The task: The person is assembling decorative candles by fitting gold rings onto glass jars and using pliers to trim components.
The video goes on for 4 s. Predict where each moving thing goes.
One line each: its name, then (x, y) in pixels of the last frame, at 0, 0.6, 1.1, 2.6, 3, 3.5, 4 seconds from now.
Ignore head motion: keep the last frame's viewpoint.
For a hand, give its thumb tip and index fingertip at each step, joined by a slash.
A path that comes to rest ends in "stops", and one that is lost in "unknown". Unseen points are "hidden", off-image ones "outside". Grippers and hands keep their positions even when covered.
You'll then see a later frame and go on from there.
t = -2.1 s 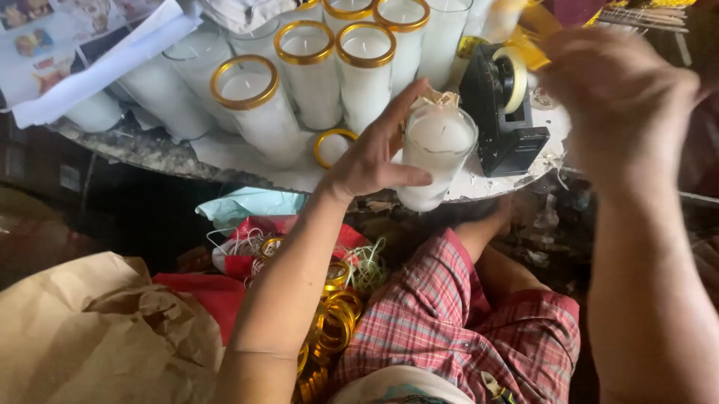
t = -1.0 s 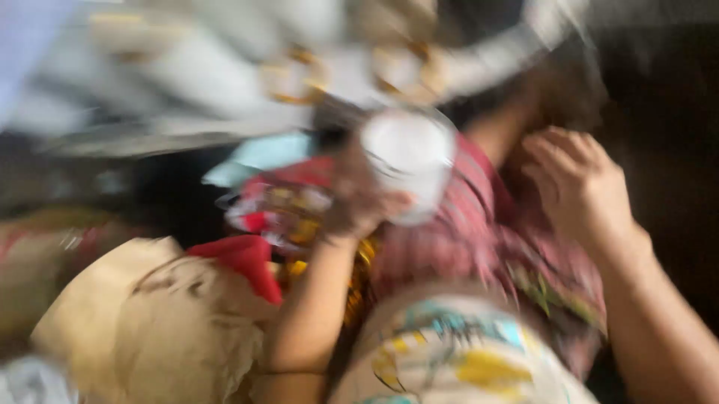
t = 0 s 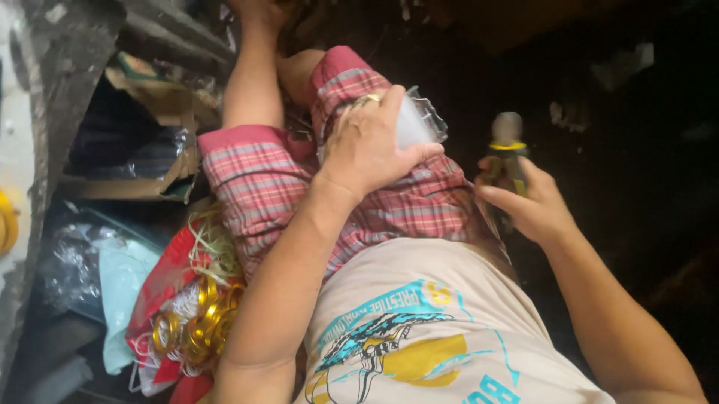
white candle in glass jar: (393, 129) (388, 128) (390, 128) (394, 150) (396, 152) (398, 149) (414, 138)
yellow and black pliers: (508, 155) (460, 152) (459, 154) (462, 158) (474, 164) (484, 164) (498, 160)
left hand: (437, 152)/(402, 101) (448, 144)/(399, 113) (450, 143)/(402, 114) (446, 157)/(414, 120) (454, 153)/(417, 106) (443, 181)/(418, 110) (443, 163)/(416, 123)
right hand: (475, 198)/(479, 167) (454, 172)/(456, 128) (450, 170)/(454, 142) (466, 183)/(470, 139) (470, 186)/(474, 146) (471, 183)/(478, 159) (484, 183)/(491, 158)

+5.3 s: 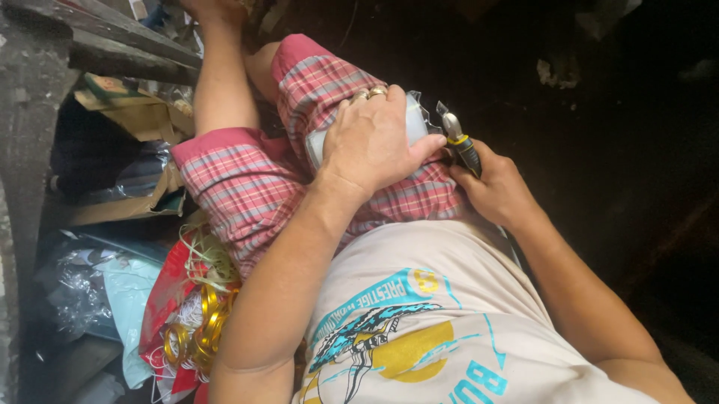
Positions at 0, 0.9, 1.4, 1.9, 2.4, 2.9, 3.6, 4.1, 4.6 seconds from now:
yellow and black pliers: (460, 141) (454, 144) (454, 144) (458, 146) (471, 139) (453, 150) (447, 153) (453, 151) (452, 155)
left hand: (443, 144)/(395, 114) (434, 136)/(389, 111) (439, 139)/(393, 113) (442, 142)/(397, 110) (380, 186)/(368, 104) (401, 166)/(389, 90) (424, 138)/(387, 109) (425, 140)/(387, 112) (430, 141)/(386, 117)
right hand: (447, 170)/(451, 141) (450, 168)/(452, 124) (444, 167)/(447, 124) (448, 169)/(448, 134) (461, 163)/(468, 124) (445, 171)/(452, 129) (443, 174)/(445, 136) (449, 172)/(448, 148) (446, 173)/(445, 144)

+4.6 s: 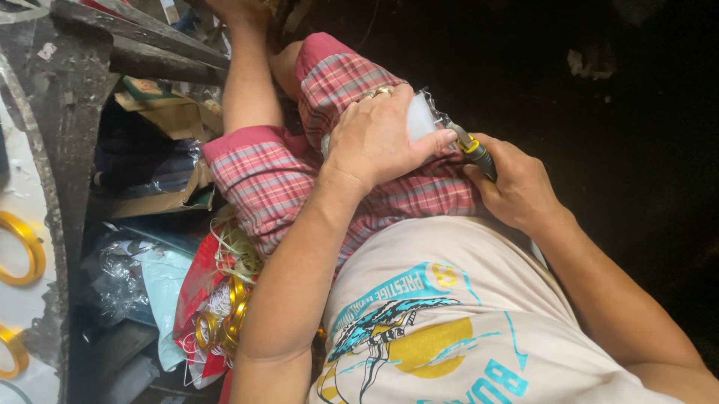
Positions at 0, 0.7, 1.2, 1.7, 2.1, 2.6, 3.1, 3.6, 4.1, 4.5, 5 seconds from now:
white candle in glass jar: (391, 128) (388, 133) (395, 134) (404, 133) (404, 134) (413, 132) (411, 136) (411, 142) (413, 142) (418, 144) (415, 126)
yellow and black pliers: (474, 150) (477, 148) (479, 145) (481, 152) (478, 152) (493, 156) (490, 156) (492, 156) (493, 153) (509, 144) (502, 144)
left hand: (450, 136)/(406, 113) (456, 142)/(411, 118) (468, 162)/(418, 98) (464, 143)/(414, 118) (459, 141)/(415, 119) (482, 145)/(435, 115) (480, 145)/(434, 105) (477, 151)/(431, 105) (479, 154)/(436, 105) (437, 185)/(421, 114) (437, 168)/(414, 96)
right hand: (468, 169)/(466, 139) (471, 168)/(473, 135) (466, 167)/(472, 129) (473, 177)/(478, 132) (473, 172)/(476, 135) (473, 177)/(481, 139) (480, 176)/(485, 153) (474, 177)/(478, 143) (479, 178)/(486, 157) (494, 164)/(503, 143) (486, 164)/(497, 142)

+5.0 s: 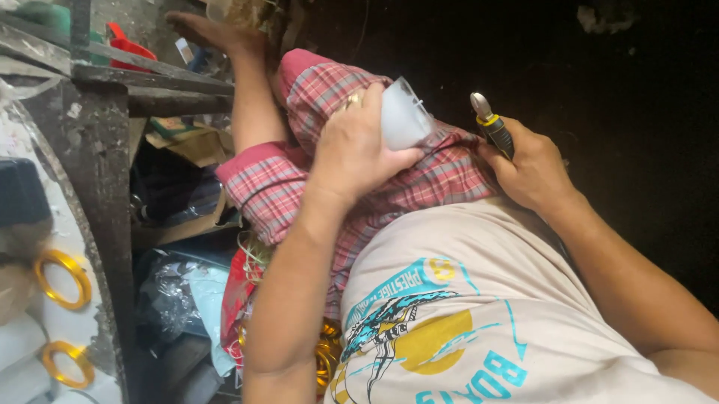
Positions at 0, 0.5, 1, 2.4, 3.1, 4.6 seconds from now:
white candle in glass jar: (391, 123) (399, 120) (396, 122) (396, 131) (388, 124) (94, 284)
yellow and black pliers: (492, 125) (487, 126) (471, 132) (479, 134) (476, 131) (419, 176)
left hand: (420, 160)/(385, 94) (440, 124)/(401, 83) (446, 124)/(406, 104) (455, 132)/(411, 105) (425, 130)/(398, 83) (148, 281)/(64, 237)
right hand: (478, 147)/(487, 123) (476, 150)/(481, 115) (470, 157)/(467, 119) (460, 159)/(462, 126) (477, 156)/(468, 119) (444, 199)/(404, 166)

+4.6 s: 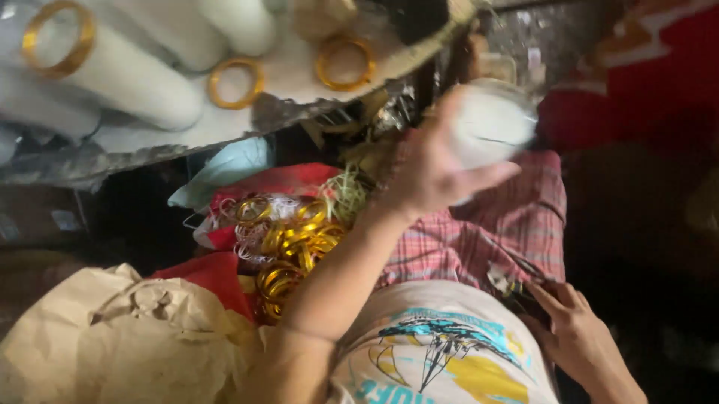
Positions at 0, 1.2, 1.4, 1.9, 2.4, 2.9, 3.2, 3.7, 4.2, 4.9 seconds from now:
white candle in glass jar: (483, 132) (276, 35) (273, 36) (273, 36) (303, 51) (291, 51) (293, 50) (283, 48) (286, 60) (281, 60)
gold ring: (345, 64) outside outside (281, 6) (301, 16) (285, 20) (287, 17) (277, 12) outside (374, 49)
yellow and black pliers: (517, 292) (499, 277) stops
left hand: (509, 172)/(492, 94) (321, 58)/(240, 23) (320, 47)/outside (324, 44)/outside (314, 74)/outside (270, 71)/outside (284, 63)/outside (259, 59)/outside (289, 92)/(247, 4) (312, 91)/(243, 29)
right hand: (523, 321)/(525, 278) (347, 10)/(339, 1) (291, 10)/outside (310, 18)/(297, 13) (342, 55)/outside (334, 70)/(327, 1) outside (305, 15)/outside outside (400, 117)/(394, 91)

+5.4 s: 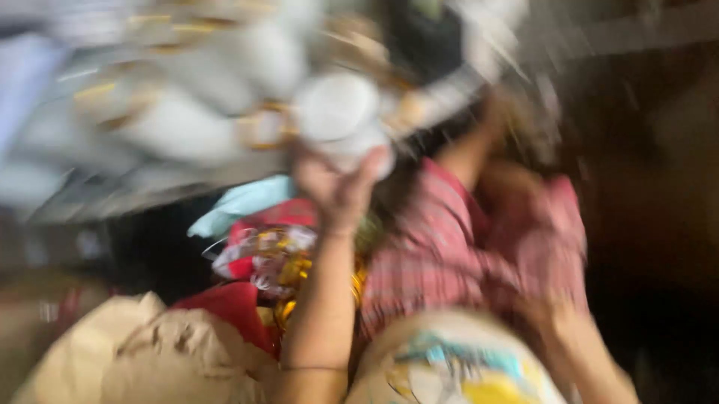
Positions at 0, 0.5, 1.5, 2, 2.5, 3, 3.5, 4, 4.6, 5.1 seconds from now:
white candle in glass jar: (343, 123) (569, 243) (571, 250) (588, 222) (615, 213) (645, 187) (635, 198) (533, 183) (302, 96) (308, 88)
gold ring: (402, 107) (402, 107) (402, 107) (402, 107) (402, 107) (402, 107) (402, 107) (402, 107) (384, 96) (318, 31)
yellow and black pliers: (542, 318) (566, 326) (607, 333) (608, 330) (607, 322) (605, 319) (605, 318) (545, 324) (462, 321) (462, 321)
left hand: (378, 150)/(329, 114) (565, 275)/(580, 221) (563, 276)/(589, 227) (601, 261)/(588, 186) (616, 251)/(610, 179) (662, 219)/(632, 149) (656, 226)/(630, 155) (551, 226)/(512, 154) (343, 107)/(260, 93) (340, 104)/(268, 62)
right hand: (515, 322)/(496, 300) (559, 340)/(574, 315) (587, 345)/(586, 334) (590, 342)/(588, 340) (582, 334)/(590, 324) (581, 333)/(587, 322) (576, 330)/(587, 317) (550, 341)/(552, 311) (402, 113)/(390, 109) (339, 63)/(334, 51)

